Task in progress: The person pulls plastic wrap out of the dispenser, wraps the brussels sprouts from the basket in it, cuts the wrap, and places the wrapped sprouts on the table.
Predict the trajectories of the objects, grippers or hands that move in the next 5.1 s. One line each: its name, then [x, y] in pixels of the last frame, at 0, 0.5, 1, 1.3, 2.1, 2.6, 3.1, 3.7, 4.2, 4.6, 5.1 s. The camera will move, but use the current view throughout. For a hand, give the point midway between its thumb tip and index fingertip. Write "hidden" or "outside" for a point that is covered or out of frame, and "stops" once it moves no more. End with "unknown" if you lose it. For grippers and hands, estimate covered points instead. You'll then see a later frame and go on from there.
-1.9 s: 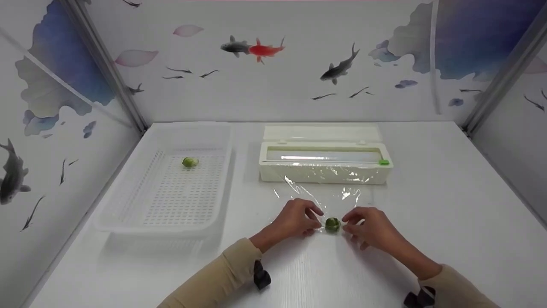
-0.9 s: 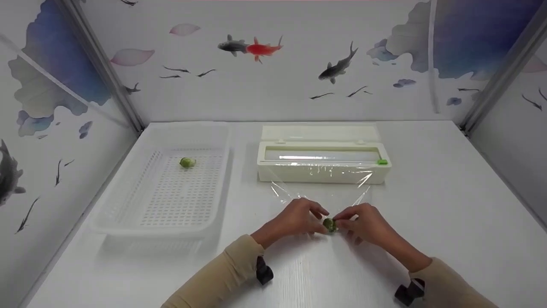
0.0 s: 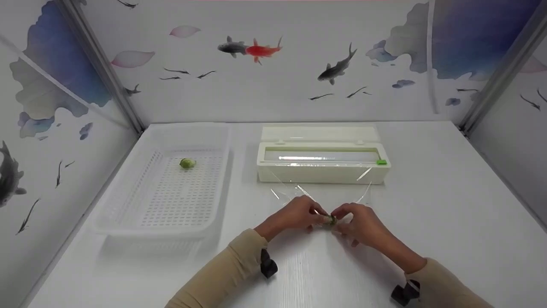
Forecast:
dark green brussels sprout: [332, 221] [327, 219] [329, 217] [328, 217] [328, 213] [327, 211] [326, 209] [326, 206] stops
clear plastic wrap sheet: [327, 195] [326, 194] [326, 193] [326, 193] [326, 190] [326, 189] [325, 188] stops
left hand: [332, 220] [327, 218] [328, 217] [328, 216] [327, 214] [327, 212] [326, 210] [326, 207] stops
right hand: [337, 223] [335, 221] [334, 217] [332, 218] [335, 216] [335, 214] [332, 211] [334, 205] [332, 208] [332, 206] [333, 202]

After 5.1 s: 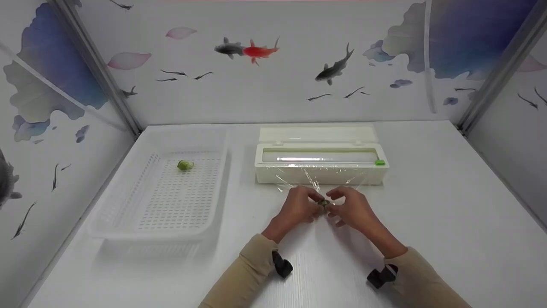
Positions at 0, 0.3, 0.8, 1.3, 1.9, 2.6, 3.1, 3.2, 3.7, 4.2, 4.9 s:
dark green brussels sprout: [325, 204] [325, 204] [325, 204] [324, 200] [323, 196] [323, 192] [322, 192] [322, 190] stops
left hand: [326, 205] [327, 205] [325, 203] [324, 201] [322, 197] [320, 193] [321, 193] [321, 192] [320, 190] [318, 187] [326, 172]
right hand: [331, 203] [330, 206] [331, 205] [331, 203] [329, 198] [329, 194] [330, 194] [329, 193] [328, 190] [330, 188] [350, 168]

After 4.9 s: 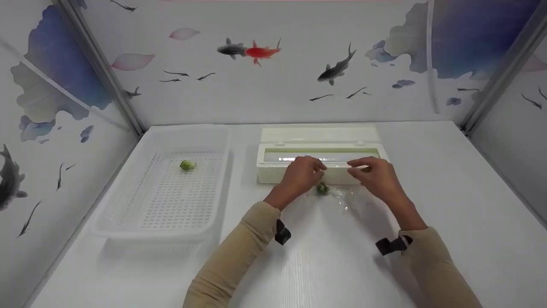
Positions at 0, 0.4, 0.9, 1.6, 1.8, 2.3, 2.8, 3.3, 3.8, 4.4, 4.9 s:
green slide cutter: [382, 163] [382, 163] [382, 163] [382, 163] [383, 163] [383, 162] [381, 163] [371, 162] [366, 162] [355, 163] [335, 163]
left hand: [327, 172] [339, 155] [362, 153] [381, 159] [383, 160] [382, 162] [380, 162] [373, 161] [369, 162] [356, 163] [338, 163]
right hand: [352, 168] [379, 158] stops

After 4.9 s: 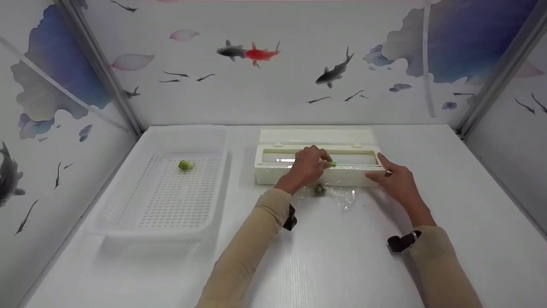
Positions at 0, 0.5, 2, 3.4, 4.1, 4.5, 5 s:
clear plastic wrap sheet: [330, 189] [330, 189] [330, 189] [330, 189] [330, 189] [322, 179] [322, 180]
green slide cutter: [332, 164] [322, 164] [269, 163] hidden [259, 163] stops
left hand: [335, 165] [325, 164] [274, 164] [271, 157] [262, 168] [263, 175] [274, 175]

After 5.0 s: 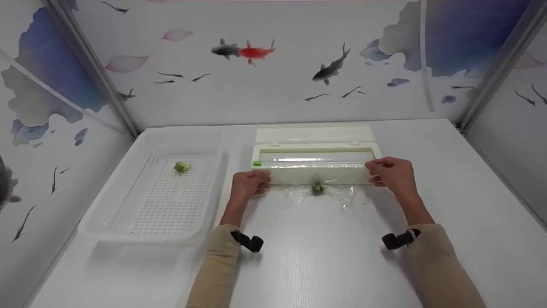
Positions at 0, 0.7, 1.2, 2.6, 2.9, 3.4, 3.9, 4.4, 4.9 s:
clear plastic wrap sheet: [318, 181] [318, 182] [319, 182] [320, 193] [320, 194] [320, 193] [320, 193] [321, 192] [317, 190]
left hand: [272, 175] [272, 179] [273, 176] [272, 203] [273, 202] [274, 193] [301, 178] [317, 186] [319, 192]
right hand: [371, 164] [372, 168] [372, 170] [373, 197] [371, 199] [373, 189] [348, 171] [332, 184] [326, 190]

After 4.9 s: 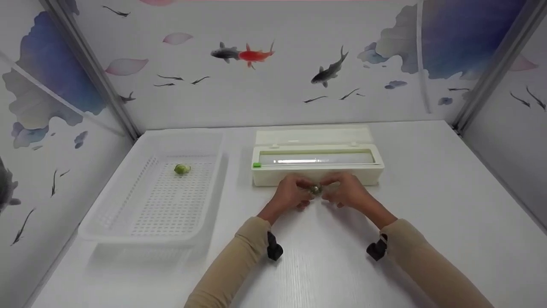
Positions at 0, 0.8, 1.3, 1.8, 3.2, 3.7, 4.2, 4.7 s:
dark green brussels sprout: [315, 190] [316, 195] [316, 196] [315, 195] [319, 216] stops
clear plastic wrap sheet: [316, 192] [316, 195] [316, 196] [313, 195] [319, 216] stops
left hand: [319, 193] [318, 198] [317, 196] [320, 206] [323, 219] [322, 224] [321, 222] [318, 221]
right hand: [326, 191] [323, 196] [323, 197] [320, 197] [325, 217] [327, 221] [329, 226] [325, 224]

